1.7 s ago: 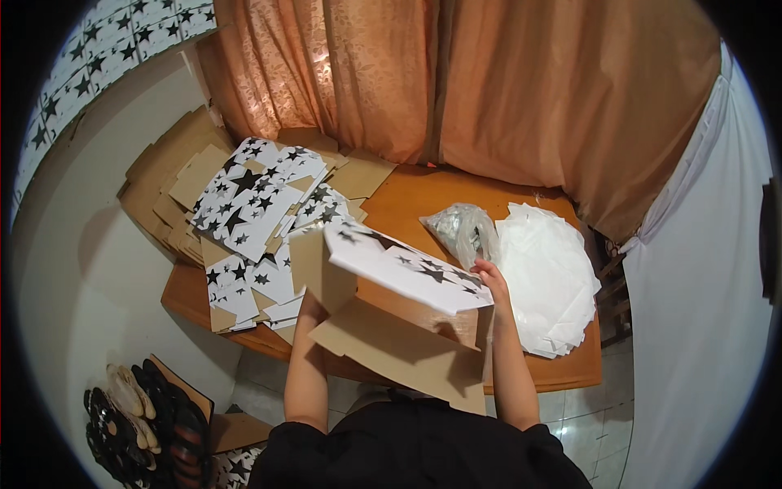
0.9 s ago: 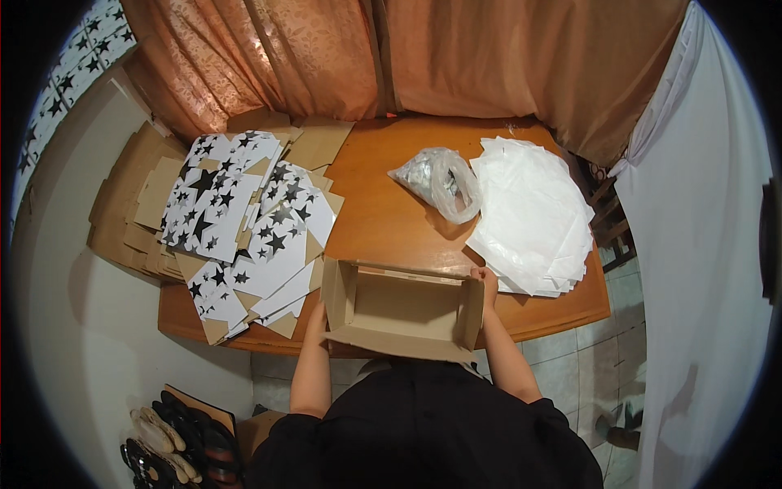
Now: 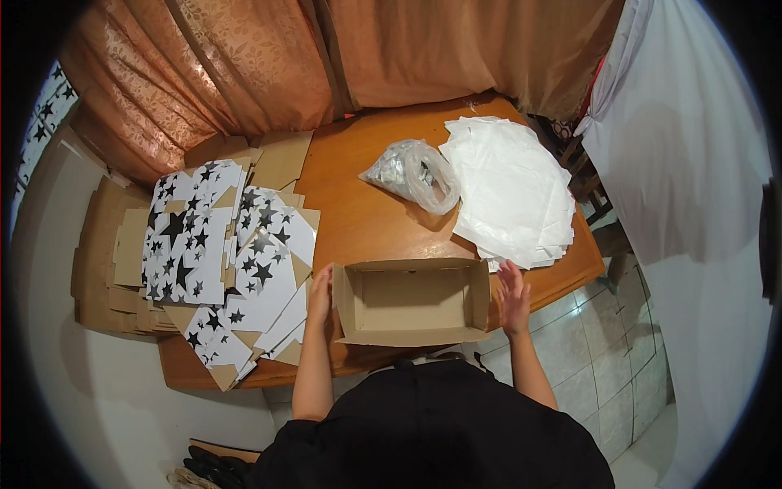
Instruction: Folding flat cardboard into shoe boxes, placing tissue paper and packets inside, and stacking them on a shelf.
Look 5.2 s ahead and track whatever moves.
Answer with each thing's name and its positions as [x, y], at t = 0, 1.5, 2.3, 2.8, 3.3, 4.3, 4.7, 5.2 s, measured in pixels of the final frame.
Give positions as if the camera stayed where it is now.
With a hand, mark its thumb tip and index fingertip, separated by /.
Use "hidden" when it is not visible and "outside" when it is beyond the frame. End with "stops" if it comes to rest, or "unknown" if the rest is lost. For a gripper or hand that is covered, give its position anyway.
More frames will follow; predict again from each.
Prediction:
star-patterned cardboard shoe box: [412, 303] [424, 296] [408, 286] [411, 295] [409, 292] [411, 296] [416, 295] [390, 288]
left hand: [328, 273]/[337, 269] [392, 306]/[401, 280] [406, 289]/[400, 257] [388, 294]/[391, 268] [336, 279]/[321, 256] [380, 287]/[341, 262] [363, 280]/[341, 268] [248, 305]/[292, 306]
right hand: [522, 281]/[506, 261] [515, 284]/[503, 279] [458, 300]/[458, 275] [451, 304]/[447, 290] [459, 282]/[461, 258] [447, 292]/[464, 261] [478, 274]/[486, 258] [505, 243]/[485, 252]

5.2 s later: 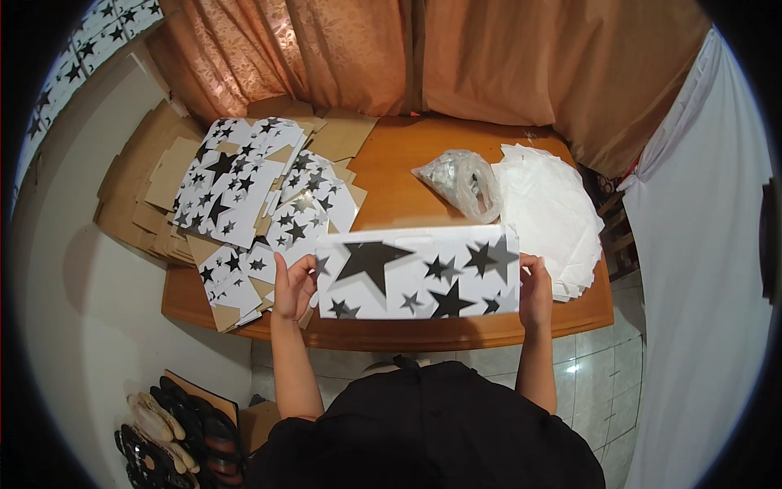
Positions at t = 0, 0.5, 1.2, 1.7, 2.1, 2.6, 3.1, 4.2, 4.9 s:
star-patterned cardboard shoe box: [418, 274] [418, 277] [416, 274] [415, 277] [419, 267] [430, 266] [462, 275] stops
white tissue paper sheet: [550, 222] [550, 222] [550, 222] [550, 222] [550, 222] [548, 233] [572, 244] [497, 281] [425, 270]
left hand: [279, 253]/[320, 267] [362, 314]/[347, 287] [390, 298]/[396, 276] [420, 315]/[407, 289] [418, 318]/[406, 288] [422, 275]/[407, 273] [505, 281]/[497, 233] [448, 288]/[441, 285] [378, 247]/[359, 241]
right hand: [532, 261]/[512, 266] [475, 302]/[483, 280] [455, 296]/[445, 270] [425, 325]/[424, 296] [424, 311]/[421, 284] [537, 299]/[542, 286] [580, 294]/[581, 291] [556, 227]/[559, 218] [463, 194]/[465, 185]

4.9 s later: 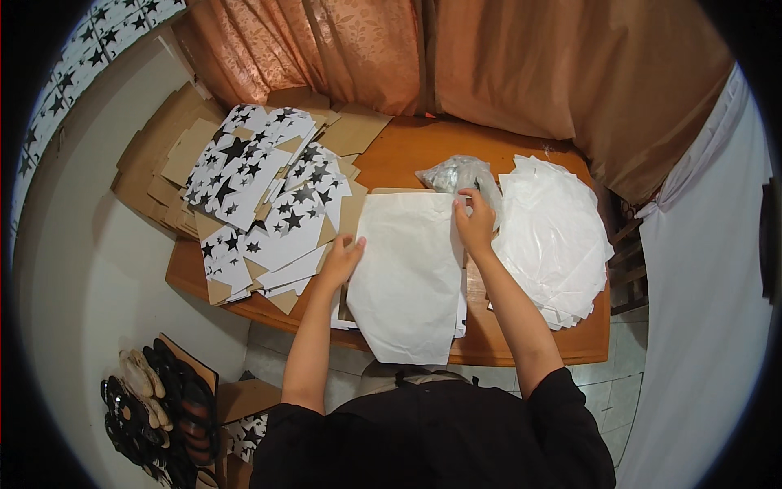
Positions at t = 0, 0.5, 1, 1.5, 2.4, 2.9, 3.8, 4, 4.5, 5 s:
star-patterned cardboard shoe box: [348, 287] [348, 287] [394, 251] [396, 255] [401, 264] stops
white tissue paper sheet: [408, 274] [406, 269] [398, 292] [402, 311] [405, 306] [400, 297] [397, 299] [398, 302] [399, 303] [399, 312]
left hand: [366, 245]/[350, 236] [362, 307]/[342, 276] [416, 323]/[431, 297] [416, 320]/[436, 311] [388, 314]/[389, 313] [389, 311]/[364, 313] [373, 295]/[365, 288] [374, 294]/[371, 276] [381, 274]/[383, 270] [382, 300]/[388, 290]
right hand: [458, 202]/[462, 193] [457, 191]/[464, 181] [457, 295]/[461, 279] [465, 303]/[473, 291] [434, 342]/[436, 321] [438, 327]/[439, 325] [434, 293]/[441, 284] [435, 293]/[441, 274] [441, 281]/[435, 270] [428, 299]/[426, 294]

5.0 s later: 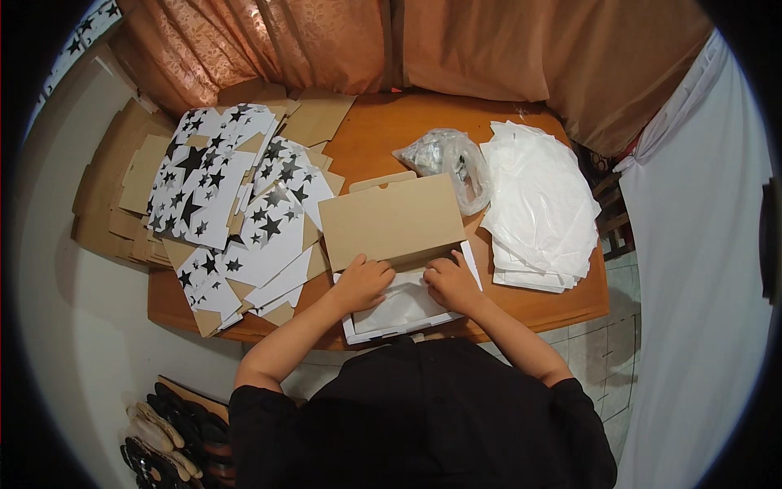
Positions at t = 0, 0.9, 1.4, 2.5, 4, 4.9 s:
white tissue paper sheet: [403, 303] [409, 296] [411, 294] [417, 296] [411, 298] hidden
small silver packet: hidden hidden hidden [473, 183] [406, 288] hidden
left hand: [384, 295]/[389, 284] [388, 290]/[396, 283] [394, 302]/[401, 290] [403, 307]/[405, 297] [388, 321]/[384, 311] [400, 324]/[404, 314]
right hand: [432, 285]/[429, 280] [447, 284]/[441, 282] [466, 214]/[464, 210] [473, 189]/[471, 187] [458, 224]/[476, 201] [449, 293]/[496, 247]

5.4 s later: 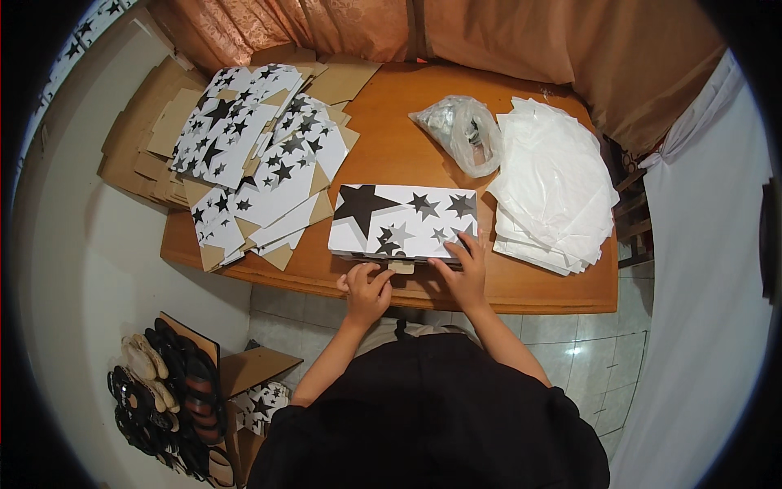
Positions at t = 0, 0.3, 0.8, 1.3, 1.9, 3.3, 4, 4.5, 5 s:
star-patterned cardboard shoe box: [403, 224] [406, 223] [407, 222] [403, 215] [403, 215] [397, 215] [241, 241] [116, 368] hidden
left hand: [387, 283]/[391, 273] [372, 254]/[361, 236] [376, 261]/[369, 239] [377, 255]/[368, 236] [378, 255]/[368, 236] [348, 253]/[331, 242] [193, 295]/[179, 280] [125, 425]/[115, 415] unknown

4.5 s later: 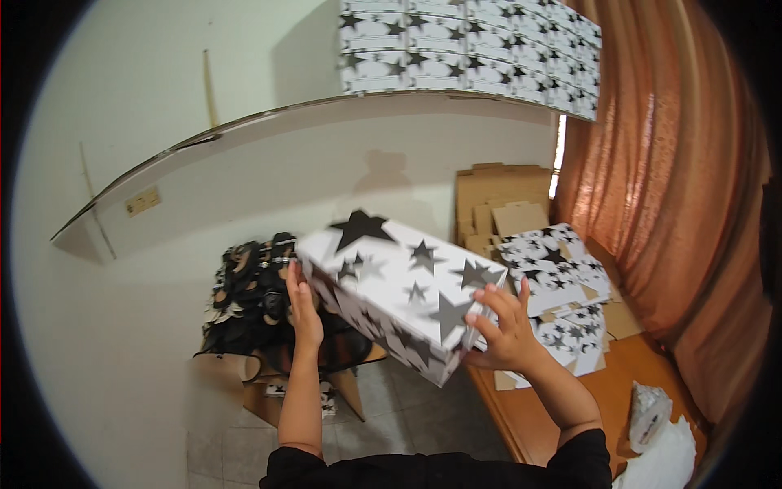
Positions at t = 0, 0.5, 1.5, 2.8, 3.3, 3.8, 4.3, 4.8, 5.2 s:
star-patterned cardboard shoe box: [401, 291] [275, 83] [306, 80] [295, 72] [295, 72] [295, 72] [295, 72] hidden hidden
star-patterned cardboard shoe box: [550, 269] [550, 269] [550, 269] [550, 269] [551, 270] [621, 276] [578, 367] [560, 402] [568, 419]
left hand: [308, 289]/[303, 270] [191, 154]/[178, 127] [282, 92]/[275, 100] [455, 308]/[456, 304] [494, 298]/[496, 296] [516, 282]/[518, 274] [539, 318]/[543, 316] [527, 380]/[540, 345] [550, 384]/[554, 365]
right hand: [465, 344]/[461, 322] [293, 130]/[263, 88] [307, 92]/[316, 80] [521, 326]/[534, 311] [530, 313]/[537, 300] [648, 321]/[648, 317] [594, 436]/[592, 433] [545, 461]/[575, 464] [565, 472]/[586, 471]

